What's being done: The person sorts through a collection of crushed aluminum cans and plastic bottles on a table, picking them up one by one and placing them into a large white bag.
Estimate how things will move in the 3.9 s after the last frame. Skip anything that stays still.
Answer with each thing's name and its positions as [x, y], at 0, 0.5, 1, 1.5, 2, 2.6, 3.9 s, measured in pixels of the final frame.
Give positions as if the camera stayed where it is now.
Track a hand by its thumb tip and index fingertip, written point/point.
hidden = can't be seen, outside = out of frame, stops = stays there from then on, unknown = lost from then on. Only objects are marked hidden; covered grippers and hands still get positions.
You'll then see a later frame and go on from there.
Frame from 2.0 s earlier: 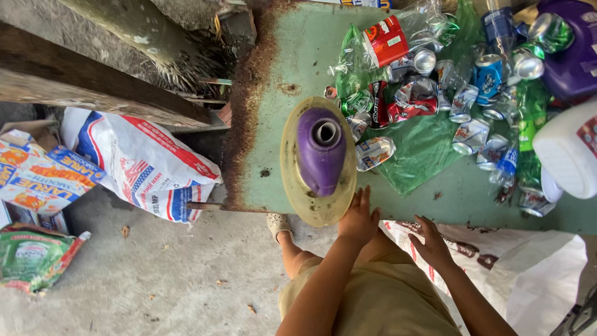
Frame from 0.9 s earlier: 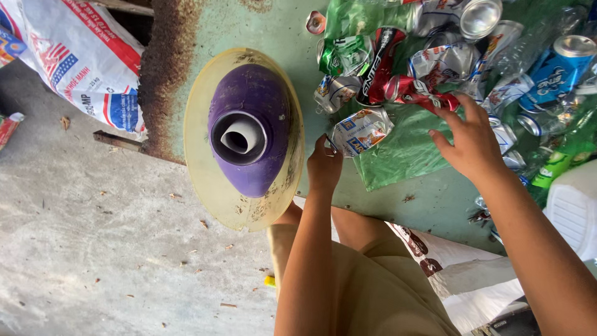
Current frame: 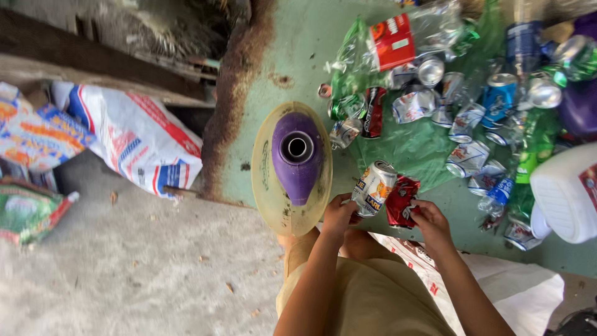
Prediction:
crushed white and orange Larue can: [374, 188] [357, 265] outside outside outside outside [526, 297]
crushed red soda can: [402, 201] [359, 246] outside outside outside outside [547, 317]
left hand: [355, 205]/[354, 195] [334, 271]/[329, 248] outside/[309, 325] outside outside outside [502, 313]/[492, 288]
right hand: [413, 213]/[412, 203] [362, 276]/[361, 268] outside outside outside outside [511, 334]/[513, 316]

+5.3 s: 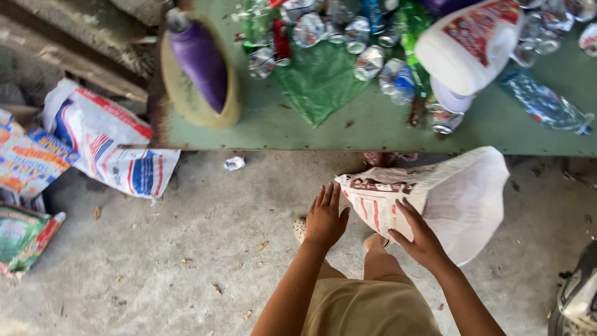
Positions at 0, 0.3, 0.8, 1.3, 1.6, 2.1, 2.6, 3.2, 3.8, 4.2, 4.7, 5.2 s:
red and black Sting can: [281, 42] [281, 42] [281, 42] [281, 42] [281, 42] [281, 42] [299, 31] [342, 76] [351, 97] [352, 89] [343, 64] [324, 82]
crushed silver beer can: [261, 63] [261, 63] [261, 63] [261, 63] [261, 63] [261, 63] [261, 63] [261, 63] [284, 64] [307, 82] [277, 31] [226, 85]
left hand: [347, 209]/[336, 184] [280, 213]/[262, 192] [257, 197]/[237, 186] [275, 132]/[257, 123] [304, 91]/[290, 82] [310, 69]/[302, 60] [303, 60]/[300, 47] [312, 77]/[312, 74] [285, 87]/[271, 81] [307, 98]/[304, 97] [288, 61]/[282, 55] [247, 107]/[230, 79]
right hand: [390, 232]/[398, 201] [331, 226]/[333, 189] [303, 200]/[295, 168] [328, 134]/[322, 108] [351, 110]/[352, 90] [357, 103]/[362, 87] [350, 102]/[354, 90] [350, 89]/[347, 94] [357, 111]/[354, 112] [363, 98]/[357, 102] [356, 71]/[350, 71] [344, 89]/[336, 88]

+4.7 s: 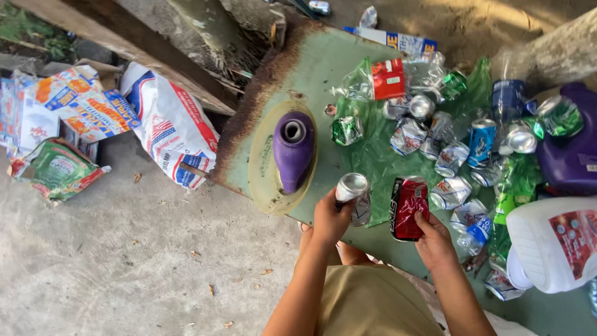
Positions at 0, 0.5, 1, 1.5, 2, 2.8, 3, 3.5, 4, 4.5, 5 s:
red and black Sting can: [409, 208] [394, 218] [363, 322] outside outside outside outside outside outside [414, 291] [414, 291]
crushed silver beer can: [354, 197] [294, 246] [302, 317] outside outside outside outside outside outside hidden hidden
left hand: [352, 198]/[349, 186] [290, 242]/[285, 211] [298, 332]/[308, 330] outside outside outside outside outside outside outside outside
right hand: [420, 214]/[414, 206] [399, 243]/[391, 230] outside outside outside outside outside outside outside outside outside

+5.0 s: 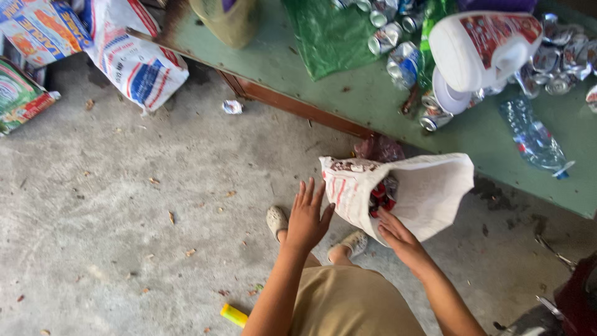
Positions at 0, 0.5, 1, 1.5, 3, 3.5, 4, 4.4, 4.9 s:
left hand: [333, 206]/[323, 182] [221, 185]/[210, 163] [163, 180]/[147, 169] [123, 134]/[107, 132] [240, 102]/[244, 76] [298, 90]/[306, 70] [330, 70]/[338, 54] [338, 67]/[340, 52] [361, 74]/[357, 66]
right hand: [382, 229]/[380, 208] [289, 208]/[297, 185] [239, 163]/[240, 145] [194, 100]/[194, 91] [281, 145]/[294, 131] [335, 147]/[347, 137] [351, 126]/[361, 123] [371, 111]/[377, 111] [383, 81]/[388, 88]

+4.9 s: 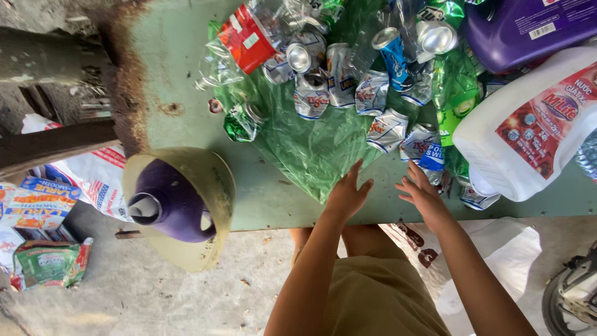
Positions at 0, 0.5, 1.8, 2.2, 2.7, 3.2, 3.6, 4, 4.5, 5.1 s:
crushed silver Tiger can: [387, 131] [387, 131] [302, 249] [244, 302] [249, 332] [281, 320] outside outside outside outside
crushed silver Tiger can: [417, 143] [417, 143] [387, 256] [370, 331] outside [373, 326] [426, 330] outside outside outside
left hand: [372, 182]/[359, 158] [383, 155]/[377, 132] [302, 244]/[298, 227] [261, 287]/[265, 267] [262, 309]/[268, 297] [291, 294]/[295, 283] outside outside outside outside
right hand: [406, 176]/[412, 161] [416, 154]/[406, 150] [386, 259]/[386, 252] [361, 320]/[363, 313] outside [393, 324]/[382, 310] [440, 326]/[428, 310] [411, 334]/[399, 314] outside outside

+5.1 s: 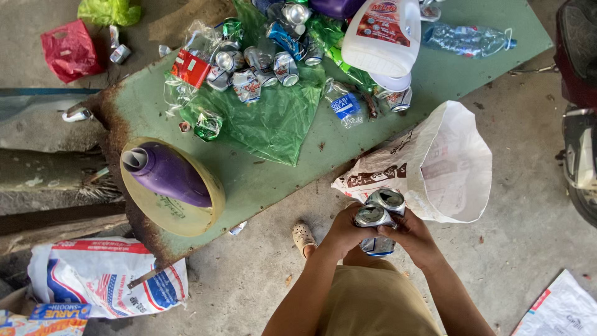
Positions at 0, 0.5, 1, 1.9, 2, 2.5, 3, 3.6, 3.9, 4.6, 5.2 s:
crushed silver Tiger can: [374, 229] [389, 212] [399, 204] [441, 209] [442, 208] [438, 176] [441, 179] [455, 192] [455, 200] [456, 197] [467, 169]
crushed silver Tiger can: [388, 203] [407, 188] [417, 174] [465, 188] [472, 193] [472, 200] [476, 189] hidden hidden hidden hidden
left hand: [379, 233]/[377, 216] [392, 214]/[383, 201] [402, 202]/[392, 175] [451, 195]/[439, 191] [452, 193]/[441, 192] [445, 169]/[444, 168] [445, 172]/[444, 172] [460, 187]/[457, 189] [465, 189]/[461, 185] [461, 187]/[458, 189] [431, 178]/[421, 170]
right hand: [382, 231]/[382, 207] [402, 211]/[398, 196] [413, 199]/[409, 188] [471, 209]/[454, 197] [475, 211]/[461, 203] [479, 204]/[476, 200] [488, 197]/[481, 191] [498, 202]/[468, 199] [480, 205]/[467, 201] [482, 199]/[470, 192] [479, 195]/[481, 183]

